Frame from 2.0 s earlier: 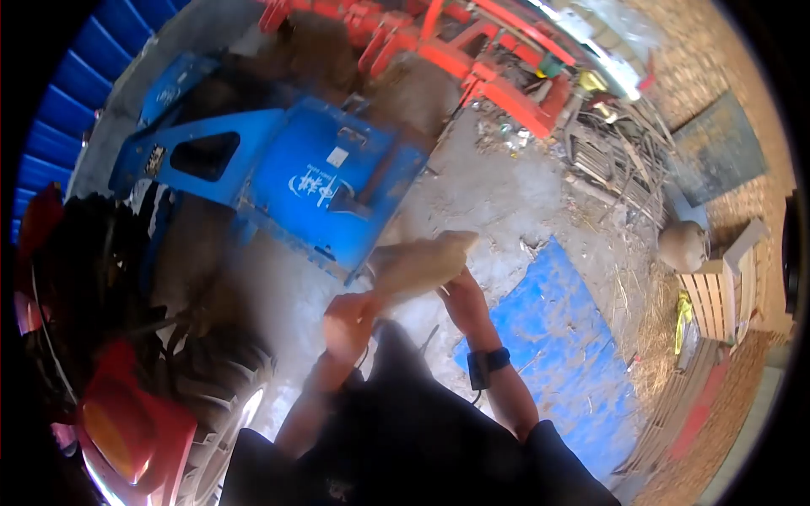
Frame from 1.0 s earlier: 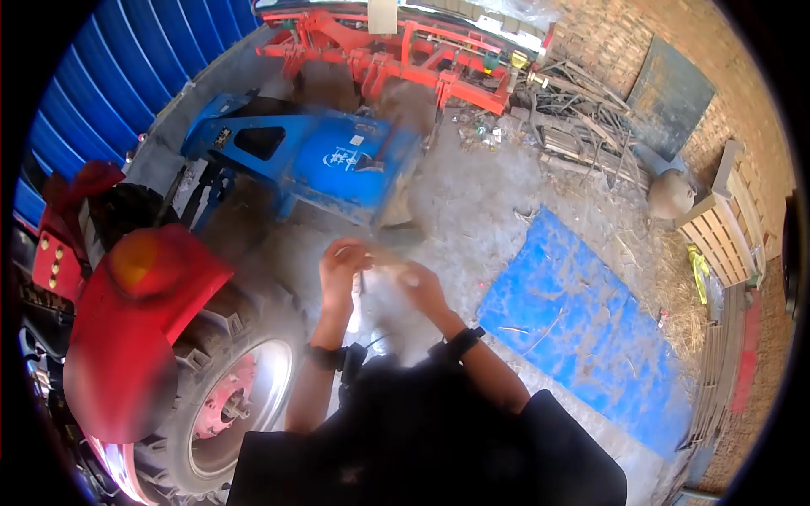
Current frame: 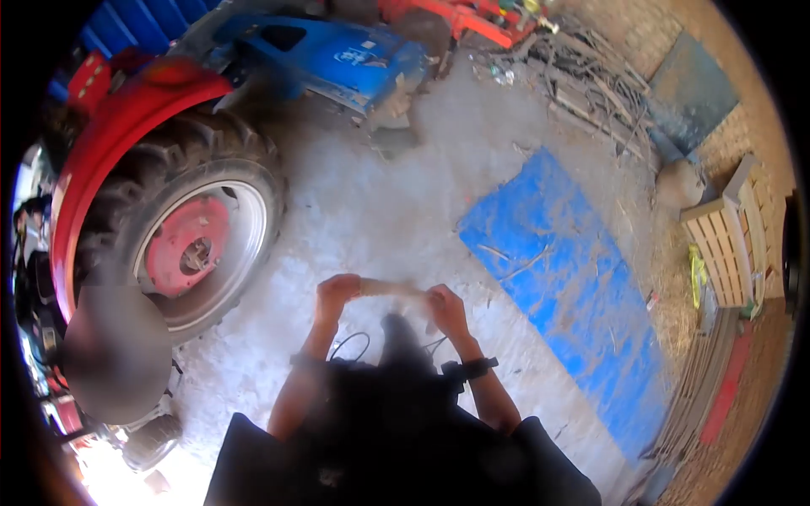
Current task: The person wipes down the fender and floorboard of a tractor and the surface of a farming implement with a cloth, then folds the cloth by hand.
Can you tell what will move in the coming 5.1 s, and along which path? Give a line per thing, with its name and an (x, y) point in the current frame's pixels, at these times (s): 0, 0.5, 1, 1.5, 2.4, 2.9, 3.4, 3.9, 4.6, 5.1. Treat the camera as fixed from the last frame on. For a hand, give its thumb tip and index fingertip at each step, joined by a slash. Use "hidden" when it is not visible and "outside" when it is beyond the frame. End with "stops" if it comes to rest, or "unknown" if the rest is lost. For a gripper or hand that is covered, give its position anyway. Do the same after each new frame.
tan cleaning cloth: (390, 290) (301, 417) (294, 451) (318, 367) (274, 321) (233, 384) (212, 230) (237, 192) (191, 364) (199, 264)
left hand: (354, 285)/(356, 278) (278, 432)/(280, 430) (271, 455)/(272, 453) (286, 358)/(285, 356) (251, 354)/(253, 352) (217, 382)/(218, 381) (192, 222)/(190, 219) (204, 233)/(205, 226) (182, 364)/(182, 361) (179, 252)/(180, 250)
right hand: (429, 298)/(429, 292) (333, 424)/(333, 415) (309, 447)/(308, 440) (344, 347)/(345, 345) (292, 356)/(294, 351) (250, 381)/(249, 380) (232, 225)/(234, 225) (255, 216)/(258, 213) (201, 357)/(203, 356) (217, 274)/(222, 275)

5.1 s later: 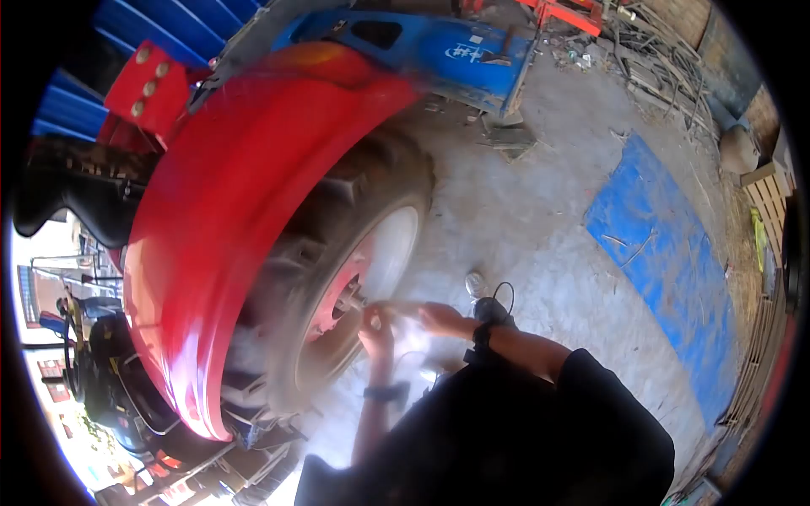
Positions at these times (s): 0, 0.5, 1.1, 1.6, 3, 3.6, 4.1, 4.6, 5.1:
tan cleaning cloth: (402, 319) (424, 233) (375, 417) (385, 386) (379, 399) (402, 239) (396, 344) (381, 373) (425, 248)
left hand: (380, 313)/(379, 310) (397, 307)/(398, 302) (364, 432)/(362, 432) (363, 380)/(361, 379) (379, 400)/(385, 391) (388, 250)/(382, 241) (400, 360)/(384, 350) (391, 375)/(385, 380) (417, 268)/(414, 256)
right hand: (421, 323)/(424, 322) (413, 265)/(411, 263) (380, 401)/(382, 399) (383, 369)/(383, 367) (379, 398)/(378, 398) (422, 262)/(426, 260) (385, 356)/(392, 353) (383, 370)/(384, 366) (440, 276)/(445, 279)

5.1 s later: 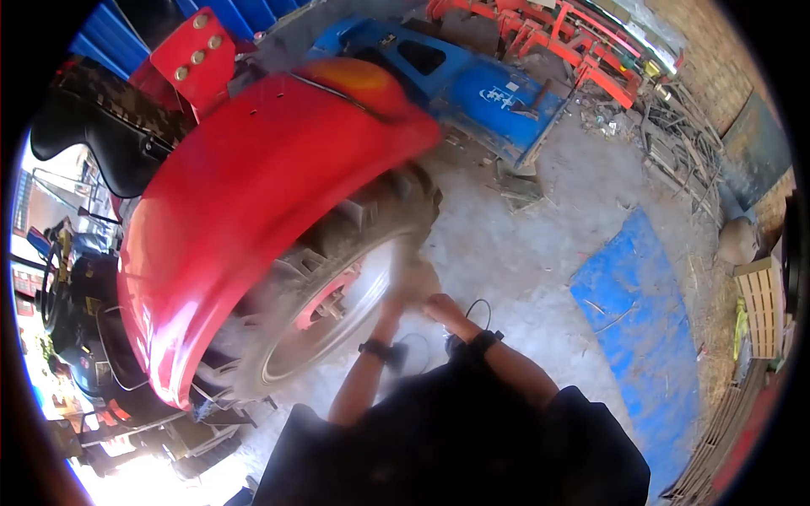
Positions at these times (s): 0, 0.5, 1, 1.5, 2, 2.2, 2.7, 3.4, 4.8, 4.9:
tan cleaning cloth: (414, 278) (371, 341) (349, 371) (439, 411) (543, 462) (565, 472) (622, 468) (663, 454) (725, 390) (724, 375)
left hand: (401, 295)/(401, 283) (363, 336)/(370, 327) (336, 359)/(344, 355) (430, 408)/(432, 400) (532, 455)/(538, 451) (563, 472)/(568, 468) (627, 458)/(626, 455) (661, 453)/(665, 447) (745, 377)/(747, 376) (744, 361)/(745, 360)
right hand: (422, 308)/(425, 312) (375, 339)/(377, 340) (361, 369)/(365, 364) (438, 428)/(442, 418) (543, 472)/(553, 464) (554, 478)/(561, 469) (618, 476)/(619, 475) (661, 456)/(663, 453) (708, 399)/(709, 398) (704, 390)/(705, 388)

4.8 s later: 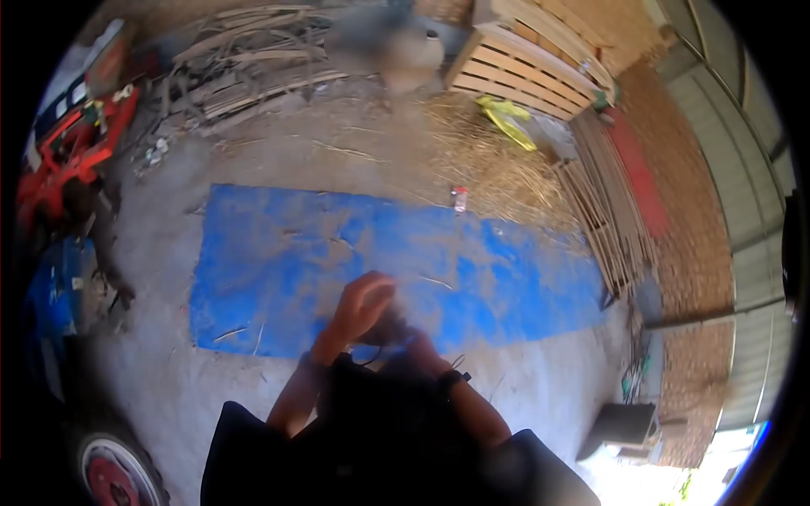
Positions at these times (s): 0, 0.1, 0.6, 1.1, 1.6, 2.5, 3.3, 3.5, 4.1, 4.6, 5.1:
tan cleaning cloth: (389, 329) (370, 300) (318, 200) (360, 130) (390, 91) (415, 50) (451, 48) (449, 41) (442, 31) (450, 38) (450, 32)
left hand: (386, 292)/(391, 284) (343, 270)/(345, 263) (270, 161)/(268, 157) (330, 102)/(321, 96) (390, 96)/(388, 97) (399, 48)/(397, 49) (452, 37)/(451, 37) (452, 32)/(451, 32) (442, 25)/(442, 26) (451, 33)/(446, 34) (442, 32)/(439, 33)
right hand: (395, 343)/(402, 335) (386, 325)/(388, 319) (377, 207)/(379, 206) (394, 147)/(389, 148) (394, 68)/(390, 70) (431, 46)/(429, 48) (456, 55)/(455, 60) (453, 46)/(450, 53) (439, 37)/(437, 39) (450, 39)/(448, 40) (455, 32)/(454, 32)

